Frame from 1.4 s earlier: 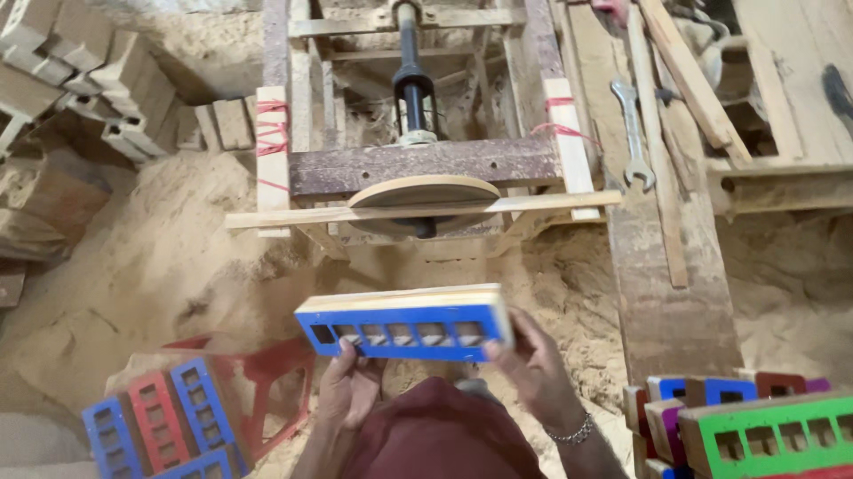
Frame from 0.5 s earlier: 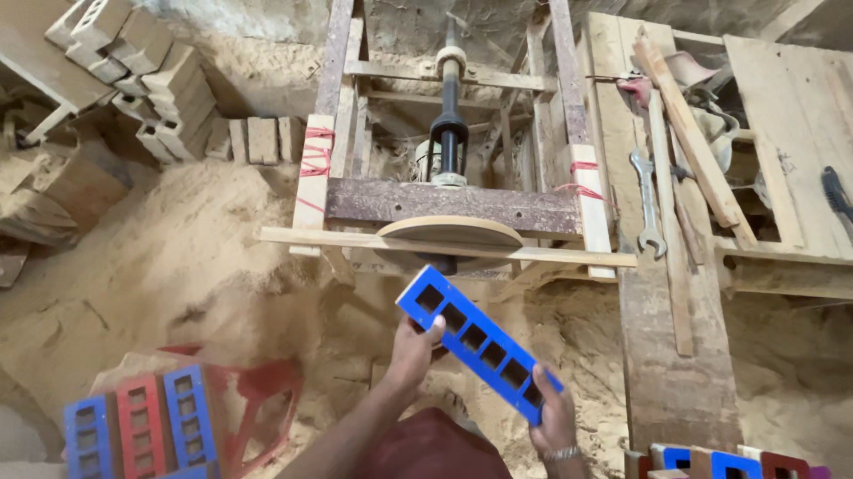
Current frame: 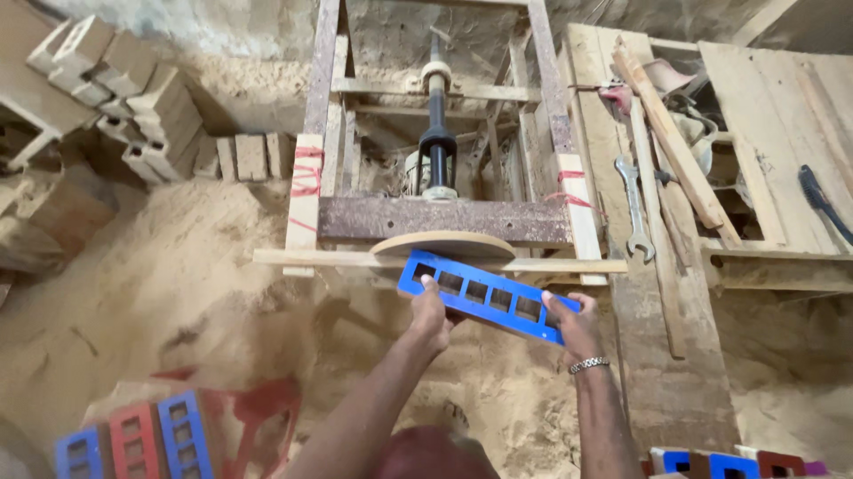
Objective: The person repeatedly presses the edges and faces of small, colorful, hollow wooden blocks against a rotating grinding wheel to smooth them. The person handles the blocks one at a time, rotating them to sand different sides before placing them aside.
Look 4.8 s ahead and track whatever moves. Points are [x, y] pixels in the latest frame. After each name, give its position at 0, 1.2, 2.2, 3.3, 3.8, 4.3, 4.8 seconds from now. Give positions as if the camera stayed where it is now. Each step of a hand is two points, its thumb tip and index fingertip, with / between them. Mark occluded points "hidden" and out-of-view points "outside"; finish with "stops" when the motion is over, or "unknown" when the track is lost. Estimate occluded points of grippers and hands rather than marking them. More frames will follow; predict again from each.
blue-faced wooden block with square holes: [489, 297] [428, 379] [468, 328] [401, 346] [381, 332] [374, 365] [471, 311]
left hand: [427, 274]/[450, 279] [401, 341]/[398, 317] [434, 277]/[441, 285] [350, 400]/[370, 399] [320, 366]/[339, 371] [300, 363]/[294, 335] [413, 284]/[423, 283]
right hand: [548, 295]/[567, 293] [462, 370]/[479, 341] [523, 359]/[519, 361] [443, 270]/[437, 282] [437, 262]/[436, 283] [458, 362]/[452, 355] [535, 318]/[532, 321]

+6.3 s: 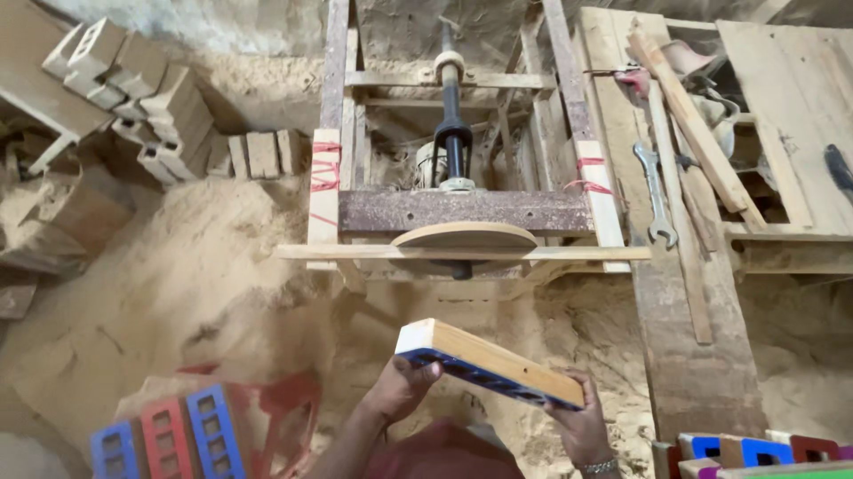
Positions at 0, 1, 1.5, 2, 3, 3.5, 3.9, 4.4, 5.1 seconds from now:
blue-faced wooden block with square holes: [489, 366] [484, 320] [451, 384] [420, 340] [397, 332] [492, 388] [472, 356] [417, 240] [515, 254]
left hand: [442, 369]/[447, 356] [448, 269]/[448, 273] [460, 368]/[452, 328] [368, 400]/[384, 401] [332, 345]/[332, 342] [416, 441]/[405, 423] [415, 377]/[420, 365] [368, 240]/[373, 243] [475, 252]/[478, 259]
right hand: [545, 408]/[561, 379] [529, 348]/[523, 350] [487, 361]/[483, 345] [461, 267]/[447, 273] [481, 301]/[459, 302] [606, 379]/[572, 351] [571, 348]/[541, 333] [496, 242]/[484, 249] [601, 252]/[582, 258]

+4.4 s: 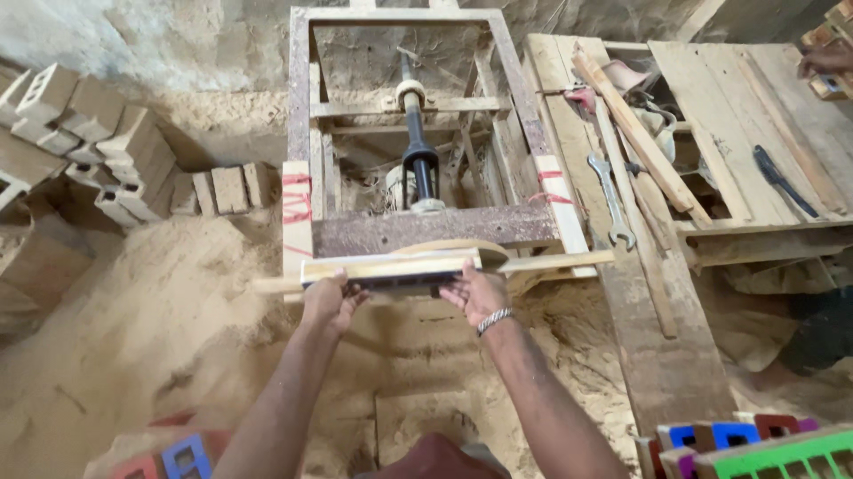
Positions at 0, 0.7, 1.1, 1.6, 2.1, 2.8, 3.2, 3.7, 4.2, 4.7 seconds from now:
blue-faced wooden block with square holes: [392, 270] [489, 274] [549, 291] outside outside hidden hidden hidden hidden hidden
blue-faced wooden block with square holes: hidden hidden hidden hidden hidden outside outside outside outside [445, 419]
left hand: [343, 275]/[348, 277] [449, 277]/[453, 282] [509, 297]/[505, 294] outside/[677, 473] outside [395, 445]/[397, 447] outside outside outside [419, 423]/[409, 407]
right hand: [468, 265]/[458, 273] [570, 264]/[553, 271] [636, 292]/[616, 286] outside outside outside/[528, 454] outside outside outside [524, 438]/[519, 404]

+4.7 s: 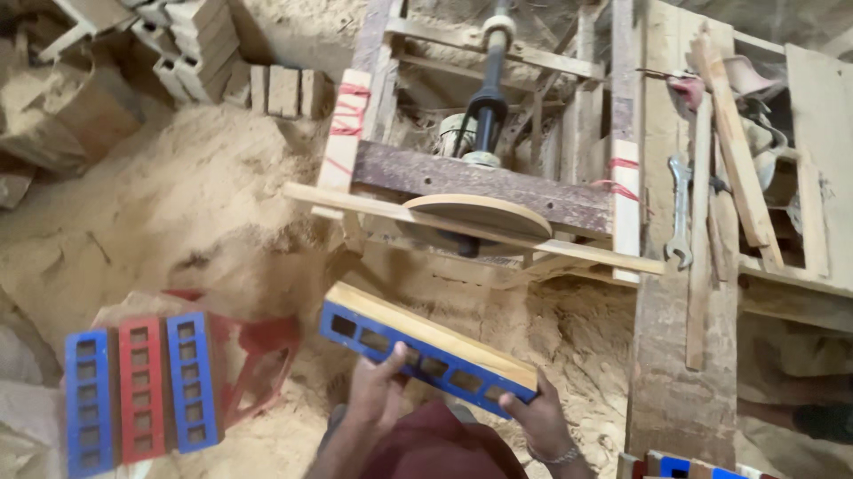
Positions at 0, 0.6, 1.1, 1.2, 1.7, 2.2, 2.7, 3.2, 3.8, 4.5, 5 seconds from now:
blue-faced wooden block with square holes: [429, 349] [441, 242] [455, 236] [484, 240] [582, 257] [519, 379] [432, 314] [503, 315] [496, 386] [402, 230] [481, 242]
left hand: [402, 348]/[397, 331] [400, 243]/[400, 239] [419, 246]/[416, 244] [450, 249]/[445, 248] [550, 260]/[519, 265] [476, 369]/[466, 329] [430, 274]/[439, 283] [496, 279]/[497, 288] [465, 343]/[470, 328] [359, 233]/[362, 228] [428, 251]/[431, 251]
right hand: [499, 393]/[503, 363] [522, 257]/[500, 276] [538, 248]/[522, 268] [565, 254]/[549, 279] [666, 269]/[639, 288] [544, 347]/[560, 328] [463, 271]/[440, 279] [526, 276]/[504, 284] [493, 339]/[502, 340] [489, 242]/[471, 266] [566, 259]/[546, 283]

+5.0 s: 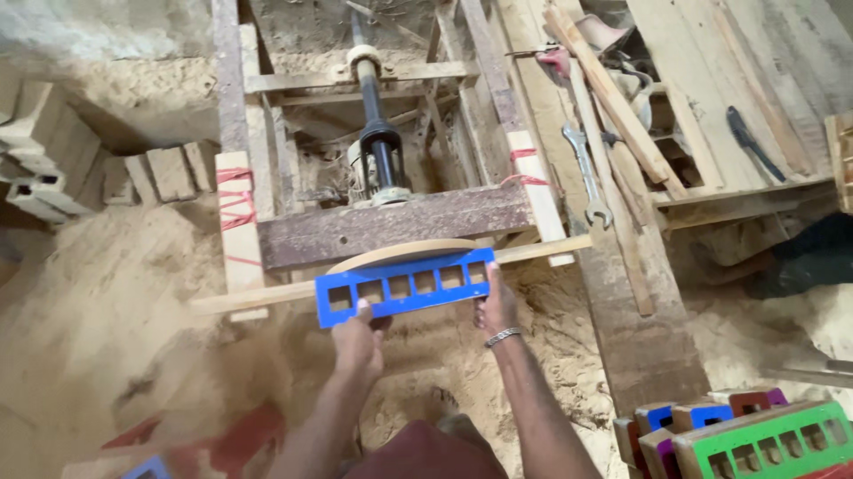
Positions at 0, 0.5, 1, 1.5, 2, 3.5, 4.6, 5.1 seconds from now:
blue-faced wooden block with square holes: [407, 286] [496, 266] [443, 407] [396, 354] [462, 345] [437, 338] [456, 318] [446, 322]
left hand: [363, 303]/[366, 300] [450, 285]/[448, 282] [426, 386]/[424, 365] [372, 307]/[385, 319] [440, 302]/[443, 314] [387, 293]/[395, 305] [399, 304]/[399, 297] [395, 293]/[401, 302]
right hand: [495, 263]/[485, 293] [580, 254]/[556, 277] [451, 344]/[460, 327] [400, 294]/[388, 307] [468, 292]/[454, 306] [503, 363]/[473, 372] [525, 319]/[514, 319] [509, 332]/[498, 340]

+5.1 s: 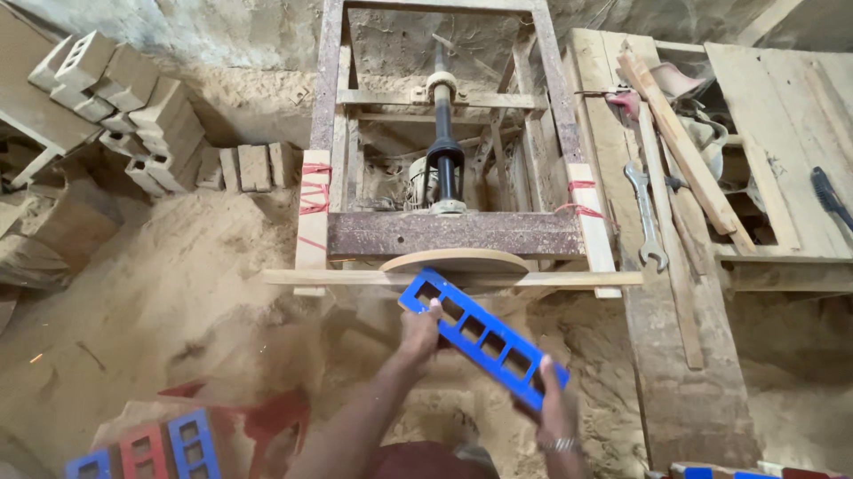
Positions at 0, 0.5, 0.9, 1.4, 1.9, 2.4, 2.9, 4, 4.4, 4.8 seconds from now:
blue-faced wooden block with square holes: [482, 339] [449, 395] [464, 422] [412, 375] [396, 366] [367, 360] [492, 343] [433, 420] [424, 414] [417, 373]
left hand: [437, 301]/[441, 311] [433, 380]/[424, 341] [424, 436]/[408, 374] [358, 432]/[371, 430] [344, 410]/[363, 417] [294, 369]/[293, 354] [436, 318]/[440, 314] [423, 417]/[422, 379] [379, 461]/[383, 440] [369, 426]/[387, 423]
right hand: [546, 361]/[533, 368] [505, 425]/[527, 397] [488, 402]/[488, 377] [459, 297]/[451, 305] [449, 290]/[447, 310] [459, 359]/[453, 351] [557, 358]/[549, 359] [466, 447]/[486, 395] [487, 368]/[477, 355] [458, 296]/[450, 311]

